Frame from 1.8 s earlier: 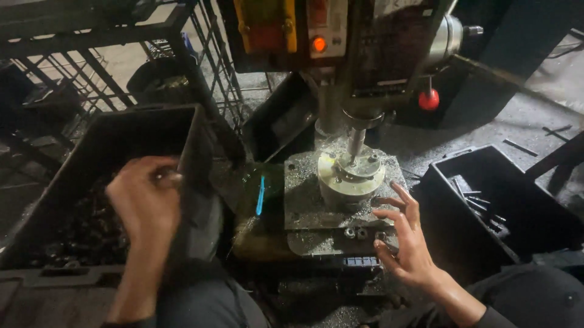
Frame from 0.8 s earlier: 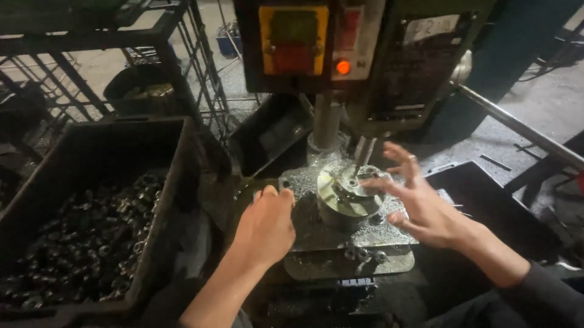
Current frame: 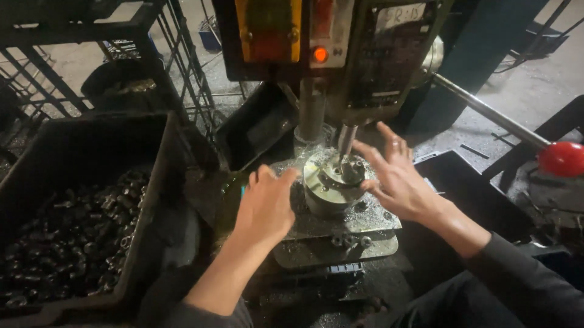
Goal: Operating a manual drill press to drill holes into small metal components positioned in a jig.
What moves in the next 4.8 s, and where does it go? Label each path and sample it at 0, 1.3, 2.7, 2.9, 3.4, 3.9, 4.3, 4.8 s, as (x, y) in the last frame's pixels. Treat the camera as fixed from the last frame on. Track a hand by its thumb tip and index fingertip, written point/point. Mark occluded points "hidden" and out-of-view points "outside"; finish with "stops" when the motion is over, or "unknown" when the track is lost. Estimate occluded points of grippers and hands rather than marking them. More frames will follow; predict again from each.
small metal component: (338, 170) (338, 170) (338, 170) (338, 170) (337, 175) (332, 175) (346, 216) hidden
left hand: (276, 206)/(293, 179) (302, 181)/(312, 161) (302, 182)/(323, 168) (306, 191)/(328, 178) (335, 182)/(329, 171) (334, 183)/(327, 174) (348, 211)/(342, 195) (283, 174)/(291, 171)
right hand: (357, 193)/(347, 151) (362, 221)/(393, 181) (371, 240)/(364, 215) (365, 238)/(373, 208) (355, 240)/(369, 216) (366, 229)/(373, 214) (368, 217)/(345, 210) unknown

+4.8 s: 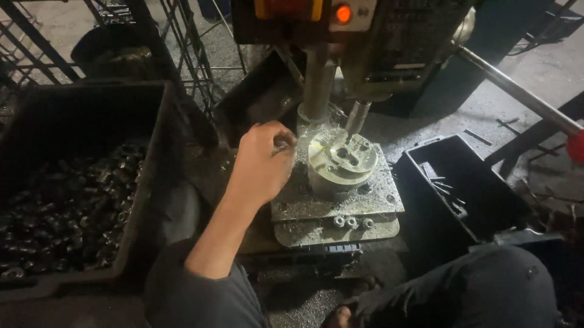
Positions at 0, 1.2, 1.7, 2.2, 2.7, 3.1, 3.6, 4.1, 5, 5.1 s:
small metal component: (282, 143) hidden hidden hidden hidden hidden hidden (342, 134) (352, 151) (353, 152)
left hand: (289, 152)/(296, 149) (286, 164)/(302, 155) (290, 165)/(304, 158) (286, 162)/(297, 155) (291, 163)/(300, 153) (290, 165)/(300, 157) (294, 163)/(307, 139) (333, 150)/(339, 122) stops

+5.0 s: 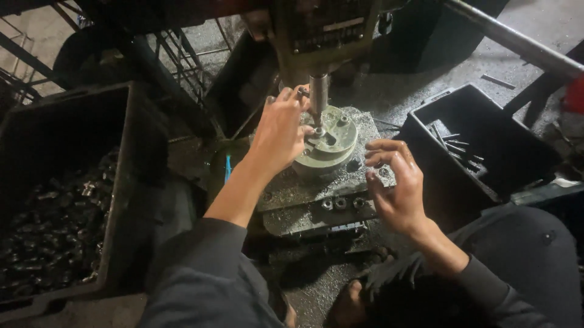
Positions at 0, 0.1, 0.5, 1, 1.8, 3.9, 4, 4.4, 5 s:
blue toothbrush: (227, 169) (227, 169) (227, 169) (228, 167) (229, 163) (304, 145) (305, 150) (282, 152) (233, 167)
drill press feed handle with red knob: (516, 41) (516, 41) (516, 41) (516, 41) (516, 41) hidden outside outside (482, 31)
left hand: (315, 129)/(311, 102) (312, 131)/(311, 101) (308, 136)/(307, 86) (231, 127)/(229, 103) (244, 181)/(217, 169) (297, 182)/(301, 152) (301, 184)/(305, 149) (285, 199)/(281, 149) (246, 219)/(215, 171)
right hand: (369, 170)/(370, 166) (367, 172)/(366, 167) (361, 183)/(352, 169) (341, 171)/(334, 165) (349, 136)/(365, 116) unknown

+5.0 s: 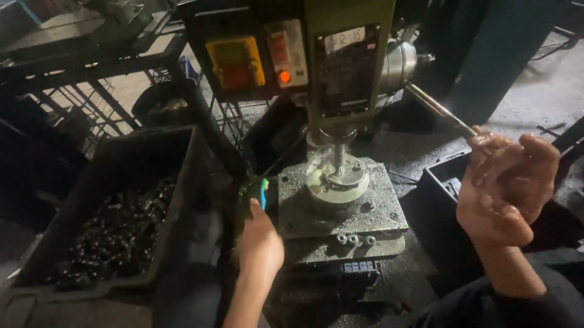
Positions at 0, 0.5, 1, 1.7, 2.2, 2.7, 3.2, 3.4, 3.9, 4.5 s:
blue toothbrush: (264, 196) (256, 198) (254, 201) (247, 197) (255, 197) (251, 202) (246, 208) stops
drill press feed handle with red knob: (443, 112) (416, 122) (416, 122) (416, 122) (416, 122) (416, 122) (416, 122) (416, 122) (416, 122) (456, 23)
left hand: (268, 241)/(248, 199) (264, 242)/(245, 210) (258, 245)/(244, 211) (258, 230)/(241, 203) (263, 214)/(231, 197) (274, 200)/(264, 190) (290, 215)/(321, 182) (298, 222)/(330, 186) (310, 227)/(326, 183) (306, 229)/(325, 181)
right hand: (500, 205)/(526, 143) (357, 193)/(377, 165) (349, 185)/(375, 157) (359, 216)/(353, 213) (357, 230)/(357, 233) (356, 235)/(353, 230) (354, 232)/(349, 229) (363, 222)/(360, 223) (459, 121)/(444, 70) (447, 102)/(443, 26)

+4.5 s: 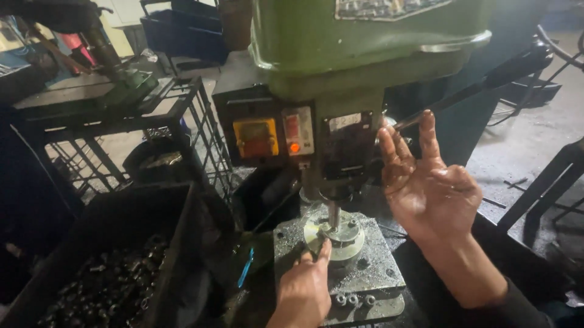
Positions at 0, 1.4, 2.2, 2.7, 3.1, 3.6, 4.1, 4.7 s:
drill press feed handle with red knob: (433, 111) (450, 184) stops
small metal component: (333, 231) (333, 231) (333, 231) (333, 231) (333, 231) (329, 233) (327, 234) (374, 257)
left hand: (310, 291)/(326, 239) (300, 306)/(326, 242) (295, 288)/(321, 232) (324, 241)/(317, 218) (308, 245)/(316, 209) (332, 241)/(331, 228) (340, 244)/(331, 235) (370, 267)/(369, 255)
right hand: (438, 176)/(425, 115) (379, 261)/(370, 253) (364, 279)/(362, 265) (352, 262)/(341, 234) (366, 288)/(360, 272) (359, 288)/(366, 266) (356, 296)/(364, 278) (376, 238)/(371, 251)

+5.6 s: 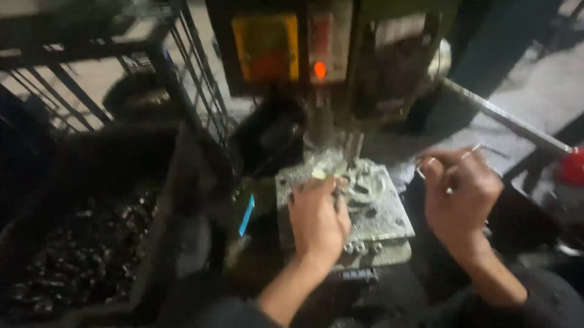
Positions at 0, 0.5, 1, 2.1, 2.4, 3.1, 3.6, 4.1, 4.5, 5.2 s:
small metal component: (339, 190) (343, 192) (363, 210) (322, 202) (325, 187) (337, 177) (340, 184) stops
left hand: (337, 198)/(343, 184) (341, 202)/(345, 185) (369, 221)/(367, 207) (335, 216)/(319, 199) (329, 199)/(323, 183) (322, 182)/(337, 155) (330, 180)/(334, 147) (340, 179)/(335, 146) (305, 167)/(301, 117) (328, 179)/(333, 143)
right hand: (431, 159)/(425, 162) (402, 188)/(402, 183) (376, 206)/(369, 204) (350, 220)/(333, 177) (363, 192)/(372, 156) (398, 198)/(395, 188) (384, 203)/(389, 189) (390, 201)/(389, 192) (394, 203)/(394, 192) (376, 216)/(372, 208)

